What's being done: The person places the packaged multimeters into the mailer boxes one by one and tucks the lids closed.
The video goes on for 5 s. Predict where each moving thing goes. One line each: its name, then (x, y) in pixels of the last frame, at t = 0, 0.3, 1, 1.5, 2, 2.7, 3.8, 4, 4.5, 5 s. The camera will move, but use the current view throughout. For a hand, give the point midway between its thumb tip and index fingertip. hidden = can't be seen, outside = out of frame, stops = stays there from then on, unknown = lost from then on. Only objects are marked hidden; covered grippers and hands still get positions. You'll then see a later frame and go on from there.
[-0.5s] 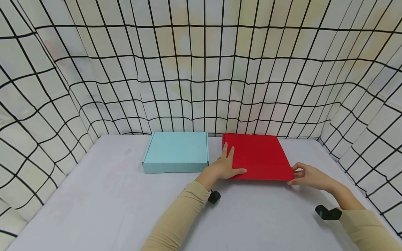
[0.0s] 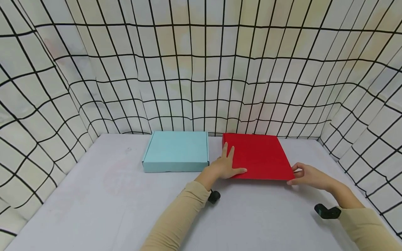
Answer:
left hand: (231, 158) (231, 158) (221, 163) (218, 169) (217, 171) (219, 169) (222, 167) (221, 164) (227, 159) (233, 159)
right hand: (280, 177) (280, 173) (274, 166) (272, 165) (271, 165) (273, 165) (274, 165) (273, 165) (270, 161) (261, 159)

